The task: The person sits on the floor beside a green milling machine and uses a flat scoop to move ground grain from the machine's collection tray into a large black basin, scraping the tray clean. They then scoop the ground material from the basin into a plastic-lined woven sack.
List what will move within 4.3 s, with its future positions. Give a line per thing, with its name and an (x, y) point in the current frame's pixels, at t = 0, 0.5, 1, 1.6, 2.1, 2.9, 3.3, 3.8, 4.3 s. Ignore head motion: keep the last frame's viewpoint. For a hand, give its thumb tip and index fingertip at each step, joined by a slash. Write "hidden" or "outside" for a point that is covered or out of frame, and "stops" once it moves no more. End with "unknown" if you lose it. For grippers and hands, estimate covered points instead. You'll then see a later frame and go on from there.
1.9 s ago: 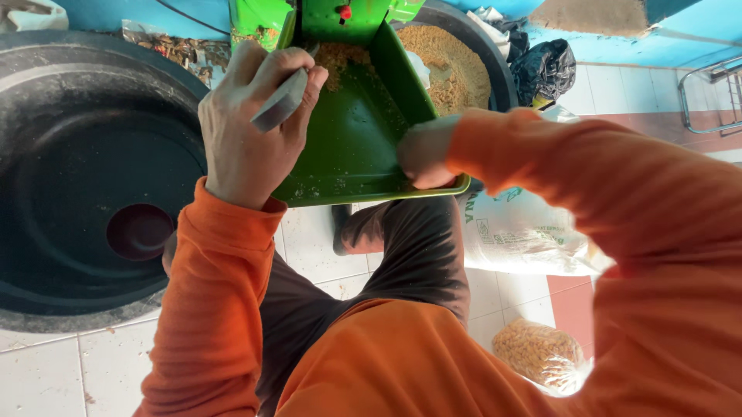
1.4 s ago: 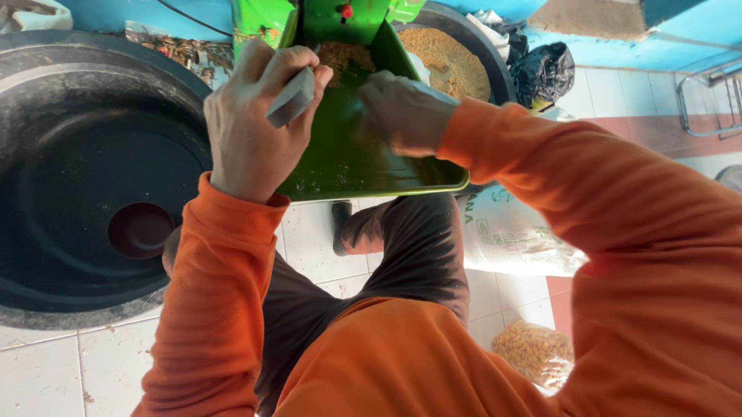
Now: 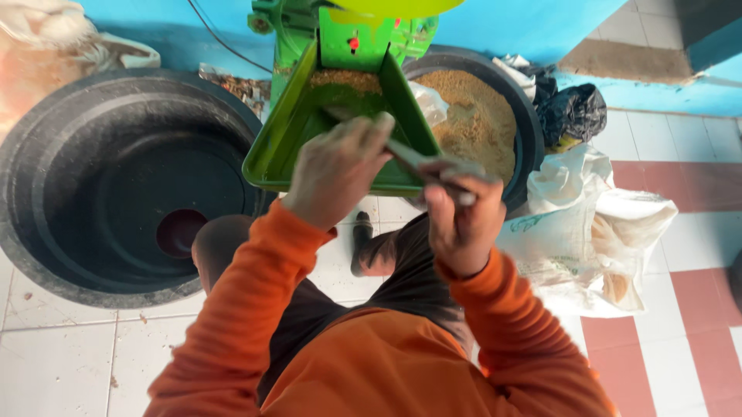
wooden spatula: (406, 154) (415, 147) (410, 130) (415, 137) (400, 125) (395, 124) (392, 125) (415, 147) (400, 131)
left hand: (384, 156)/(377, 115) (334, 155)/(323, 131) (343, 149)/(326, 127) (335, 142)/(324, 117) (337, 140)/(326, 117) (339, 143)/(328, 119) (339, 142)/(328, 118) (339, 144)/(327, 122) (339, 144)/(326, 124)
right hand: (419, 188)/(443, 173) (424, 176)/(441, 170) (424, 173)/(436, 165) (437, 176)/(450, 172) (412, 160)/(418, 154) (409, 157)/(411, 146) (394, 157)/(395, 146) (435, 187)/(439, 180) (417, 170)/(419, 163)

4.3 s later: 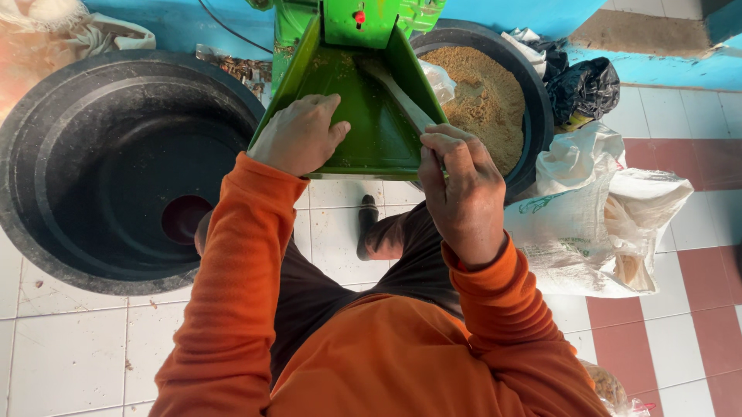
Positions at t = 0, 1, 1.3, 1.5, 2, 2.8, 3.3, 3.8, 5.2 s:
wooden spatula: (412, 111) (406, 101) (405, 102) (395, 98) (397, 100) (439, 91) (437, 121) (417, 126) (69, 83)
left hand: (345, 126)/(331, 105) (332, 117)/(335, 105) (339, 118)/(336, 97) (339, 118)/(334, 99) (331, 111)/(331, 94) (291, 80)/(264, 38) (305, 97)/(264, 50) (338, 116)/(289, 56) (169, 53)/(130, 30)
right hand: (429, 152)/(432, 145) (413, 135)/(413, 124) (407, 135)/(408, 124) (397, 130)/(398, 118) (400, 134)/(397, 118) (511, 141)/(510, 137) (515, 156)/(515, 155) (509, 165)/(512, 161) (310, 110)/(323, 52)

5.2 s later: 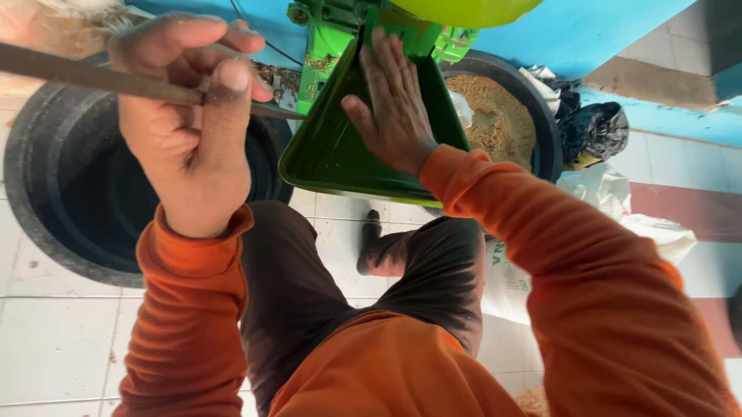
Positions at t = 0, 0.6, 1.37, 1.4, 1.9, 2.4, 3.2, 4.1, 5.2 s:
wooden spatula: (145, 87) (140, 110) (161, 149) (162, 150) (185, 129) (529, 157) (668, 180) outside hidden
left hand: (238, 68)/(207, 44) (253, 98)/(224, 66) (276, 113)/(242, 84) (274, 110)/(241, 82) (280, 102)/(245, 68) (502, 151)/(518, 110) (379, 31)/(385, 48) (361, 48)/(363, 52) (380, 36)/(384, 52)
right hand: (338, 125)/(357, 72) (360, 108)/(377, 82) (359, 135)/(358, 105) (359, 140)/(361, 103) (364, 142)/(353, 112) (601, 178)/(610, 150) outside outside outside/(598, 6)

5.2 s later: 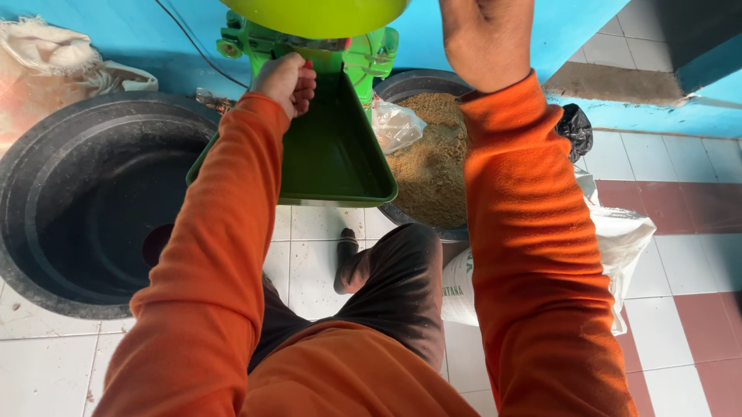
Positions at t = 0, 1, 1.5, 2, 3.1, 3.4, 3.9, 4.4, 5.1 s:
wooden spatula: hidden hidden hidden (582, 168) (441, 163) (421, 162) (424, 163) (428, 163) (420, 160)

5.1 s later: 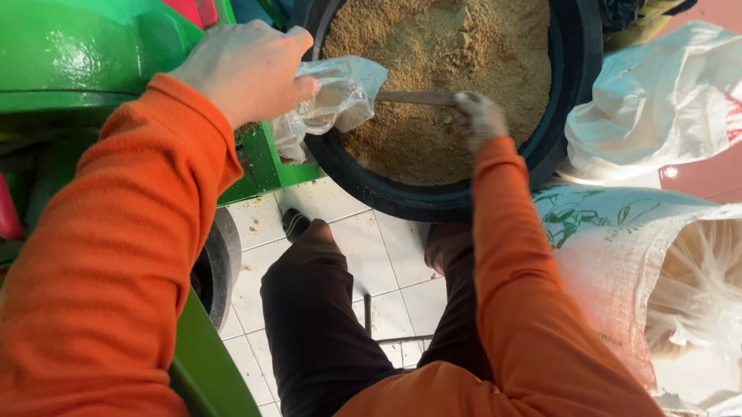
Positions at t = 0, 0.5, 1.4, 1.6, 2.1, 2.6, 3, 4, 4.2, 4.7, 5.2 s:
wooden spatula: (406, 97) hidden hidden (434, 99) (427, 119) (433, 118) (448, 105) (456, 87) (457, 85) (477, 82) (377, 96)
clear plastic bag sleeve: (330, 96) (330, 96) (330, 96) (330, 96) (295, 89) (319, 87) stops
left hand: (313, 83)/(293, 55) (309, 87)/(293, 52) (312, 84)/(297, 44) (309, 88)/(292, 55) (340, 104)/(344, 89) (340, 90)/(348, 79) (344, 144)/(327, 127) (305, 118)/(284, 99) (304, 121)/(283, 101) (322, 132)/(297, 117) (424, 339)/(415, 283)
right hand: (450, 90)/(445, 88) (300, 77)/(295, 67) (363, 89)/(357, 86) (481, 91)/(479, 88) (444, 132)/(453, 124) (447, 126)/(456, 120) (460, 119)/(469, 113) (474, 107)/(482, 103) (476, 105)/(484, 101) (522, 70)/(532, 73) (416, 83)/(413, 88)

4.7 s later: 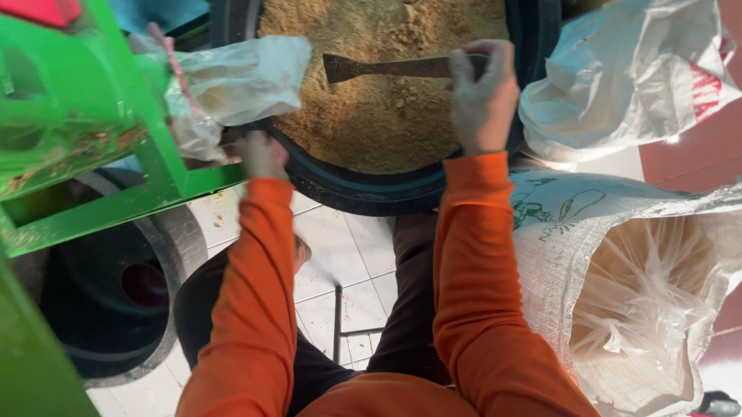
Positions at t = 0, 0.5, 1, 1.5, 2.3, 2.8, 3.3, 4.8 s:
wooden spatula: (408, 67) (318, 84) hidden hidden hidden (332, 70) hidden (393, 101)
left hand: (265, 126)/(238, 111) (337, 359)/(322, 303) (229, 342)/(222, 284) (264, 335)/(272, 298) (262, 343)/(280, 300) (266, 359)/(276, 279) (258, 349)/(263, 271) (216, 107)/(229, 85)
right hand: (455, 52)/(468, 55) (358, 68)/(356, 73) (223, 81)/(208, 70) (201, 82)/(187, 73) (208, 89)/(193, 85) (362, 68)/(366, 72) (313, 79)/(314, 72) (427, 102)/(432, 108)

